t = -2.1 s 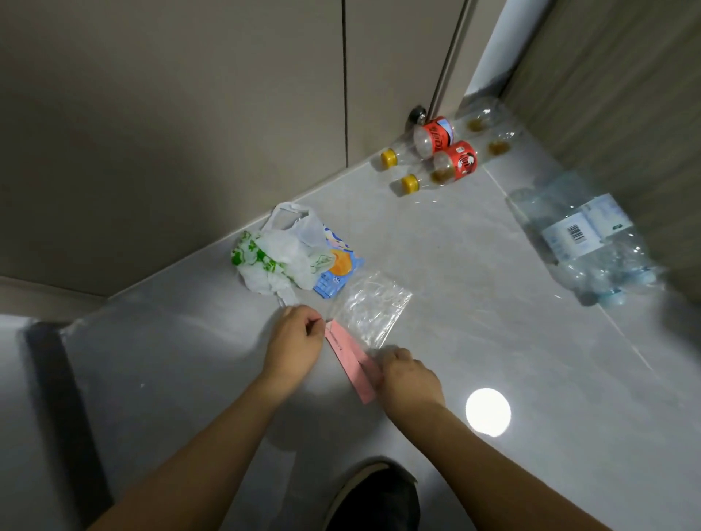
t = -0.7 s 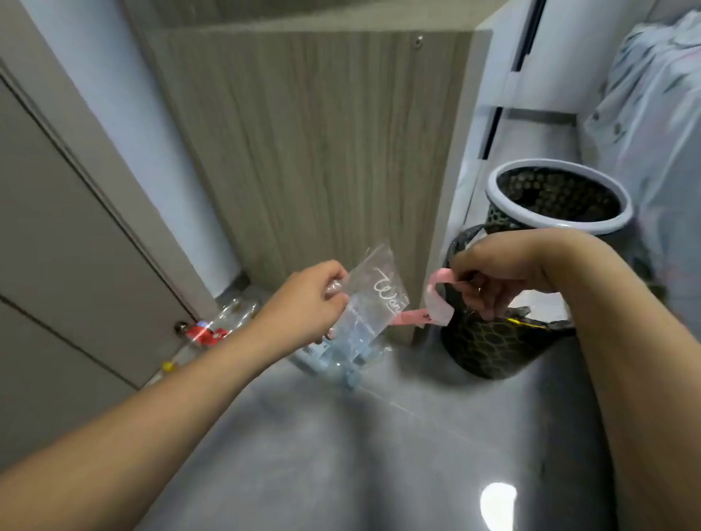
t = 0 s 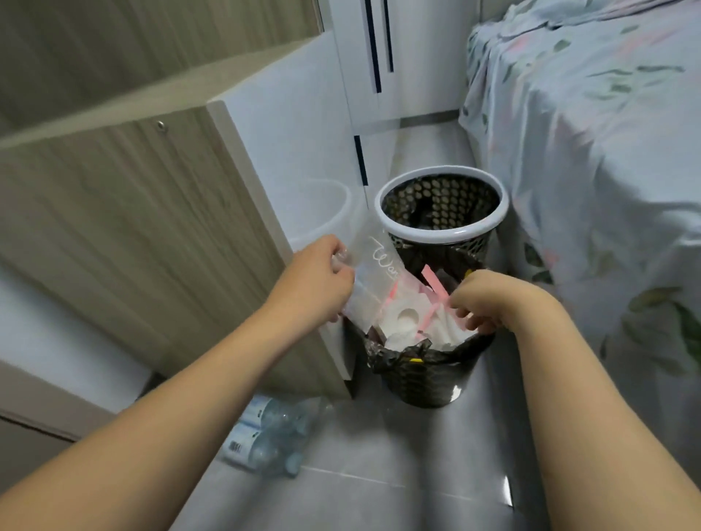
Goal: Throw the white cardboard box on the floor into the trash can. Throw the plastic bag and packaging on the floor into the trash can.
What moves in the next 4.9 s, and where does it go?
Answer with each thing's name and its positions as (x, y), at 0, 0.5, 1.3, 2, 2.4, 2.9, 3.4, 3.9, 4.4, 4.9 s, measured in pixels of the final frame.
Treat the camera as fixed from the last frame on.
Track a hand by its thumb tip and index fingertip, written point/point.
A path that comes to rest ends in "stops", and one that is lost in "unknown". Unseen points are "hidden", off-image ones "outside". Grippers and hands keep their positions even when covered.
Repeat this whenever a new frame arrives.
clear plastic packet with white lettering: (370, 270) (422, 292) (362, 331) hidden hidden hidden hidden hidden hidden hidden
pink paper strip: (432, 293) (426, 319) stops
left hand: (340, 266)/(350, 261) (400, 279)/(391, 273) (212, 399)/(212, 397) outside outside outside outside outside outside outside
right hand: (452, 303)/(455, 309) (458, 294)/(455, 297) (272, 394)/(278, 400) outside outside outside outside outside outside (115, 491)/(152, 494)

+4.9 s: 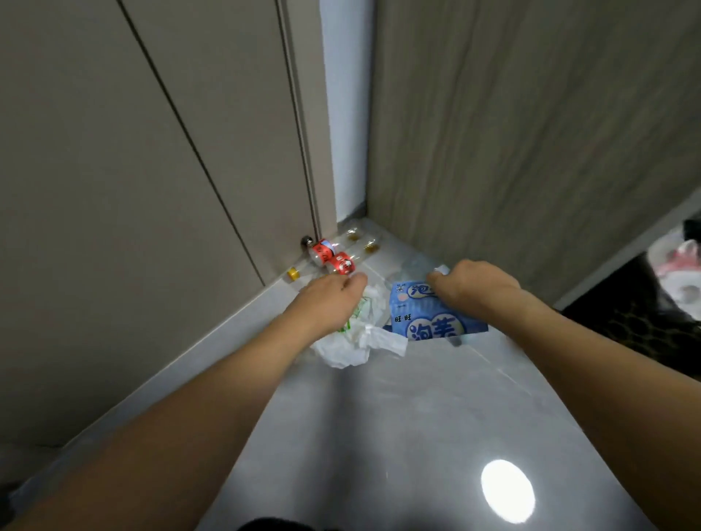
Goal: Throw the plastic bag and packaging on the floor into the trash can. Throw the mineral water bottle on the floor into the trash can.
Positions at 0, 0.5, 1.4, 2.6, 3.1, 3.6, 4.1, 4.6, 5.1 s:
white plastic bag with green print: (356, 334) (679, 313) outside outside stops
blue snack wrapper: (433, 313) outside outside outside stops
clear water bottle with pale blue cap: (437, 307) (437, 307) (437, 307) (437, 307) (437, 307) (431, 306) (427, 313) (542, 301) outside
clear water bottle with pale blue cap: (456, 285) (456, 285) (456, 285) (456, 285) (456, 285) (450, 286) (464, 281) (629, 349) outside
left hand: (358, 273)/(346, 305) (698, 251)/outside outside (497, 269)/(493, 261) (380, 283)/(379, 268) (417, 320)/(439, 306) (424, 321)/(438, 297) (636, 291)/(591, 249) outside
right hand: (434, 272)/(450, 290) outside outside (570, 301)/(569, 283) (453, 295)/(456, 279) (484, 315)/(488, 304) (493, 299)/(503, 290) (647, 290)/(656, 294) outside

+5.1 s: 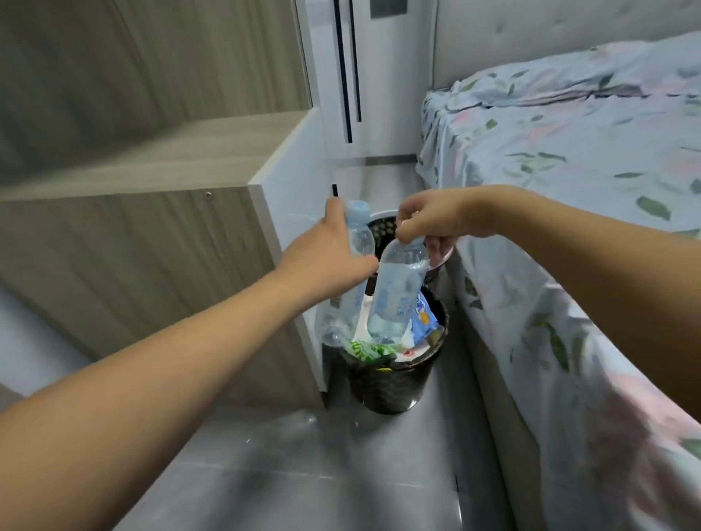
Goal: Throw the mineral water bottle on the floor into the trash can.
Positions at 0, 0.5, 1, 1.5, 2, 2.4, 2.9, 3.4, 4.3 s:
clear water bottle with pale blue cap: (347, 279) (379, 203) (384, 224) (396, 256) (398, 262) (398, 253) stops
clear water bottle with pale blue cap: (398, 287) (408, 203) (418, 224) (418, 258) (418, 270) (419, 265) (418, 255) stops
small clear plastic wrapper: (305, 422) (305, 422) (305, 422) (305, 422) (305, 422) (305, 422) (305, 422) (305, 422) (261, 448)
left hand: (377, 254)/(349, 217) (398, 192)/(379, 159) (392, 190)/(378, 184) (399, 232)/(395, 232) (398, 245)/(394, 239) (392, 240)/(387, 237) (377, 264)/(375, 261) (284, 399)/(279, 393) (201, 496)/(198, 477)
right hand: (403, 242)/(403, 239) (416, 176)/(425, 165) (418, 195)/(422, 189) (419, 226)/(422, 226) (421, 244)/(419, 244) (415, 244)/(415, 241) (398, 239)/(400, 231) (316, 359)/(313, 345) (275, 445)/(275, 434)

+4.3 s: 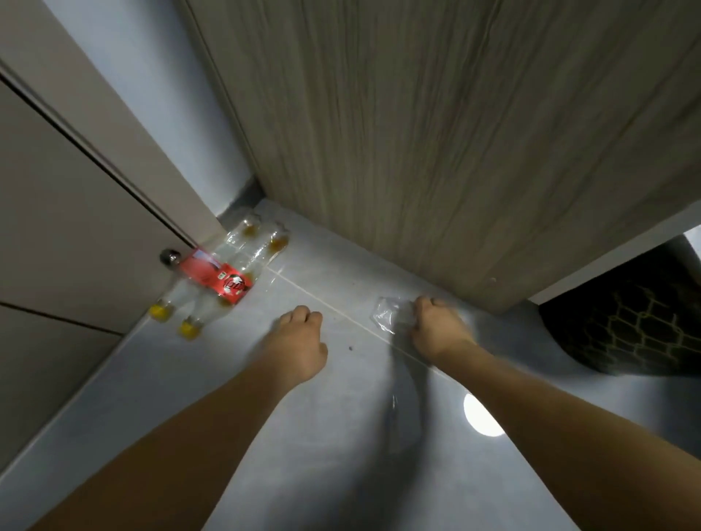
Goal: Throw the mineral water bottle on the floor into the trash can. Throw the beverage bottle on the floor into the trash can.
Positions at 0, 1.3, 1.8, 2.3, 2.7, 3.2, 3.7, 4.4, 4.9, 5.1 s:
small clear plastic wrapper: (392, 315) (365, 314) outside outside hidden hidden hidden hidden hidden hidden
cola bottle with red label and yellow cap: (231, 284) (268, 322) outside hidden outside outside outside outside stops
left hand: (321, 338)/(317, 314) (268, 263)/(231, 273) unknown
right hand: (420, 326)/(418, 310) (376, 306)/(363, 316) outside outside outside outside outside outside (296, 329)/(289, 277) (232, 329)/(223, 284)

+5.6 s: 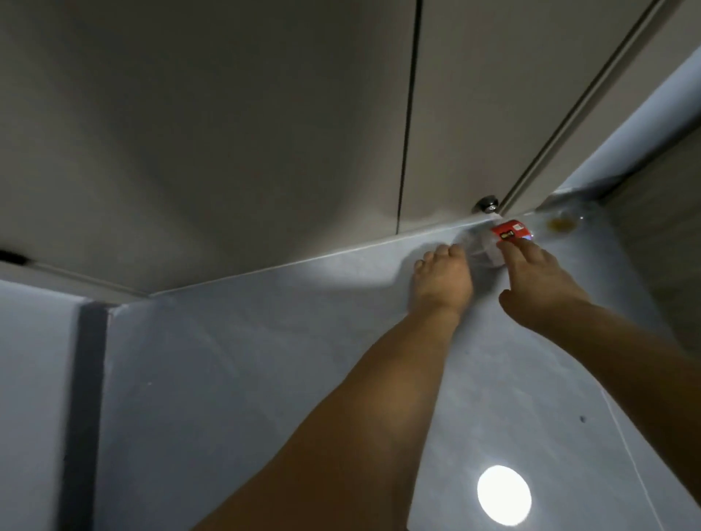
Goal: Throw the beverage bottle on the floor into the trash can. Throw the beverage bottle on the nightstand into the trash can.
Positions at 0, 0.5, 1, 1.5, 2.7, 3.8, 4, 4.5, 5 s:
cola bottle with red label and yellow cap: (508, 237) (502, 300) outside hidden hidden hidden hidden hidden hidden
left hand: (453, 266)/(454, 253) (476, 264)/(473, 267) unknown
right hand: (508, 291)/(503, 237) (496, 325)/(512, 292) outside unknown

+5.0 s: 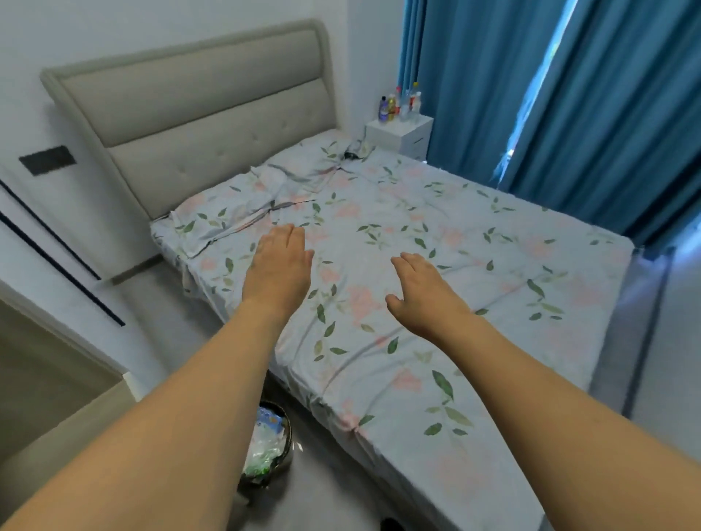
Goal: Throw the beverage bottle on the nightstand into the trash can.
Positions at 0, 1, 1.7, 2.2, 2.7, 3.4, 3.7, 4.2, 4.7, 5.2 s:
left hand: (307, 249)/(297, 230) outside outside outside outside outside outside (629, 51)/(618, 51) (529, 46)/(519, 45) (470, 37)/(462, 36)
right hand: (388, 288)/(396, 251) outside outside outside outside outside outside (661, 52)/(653, 46) (561, 40)/(553, 36) (497, 37)/(490, 35)

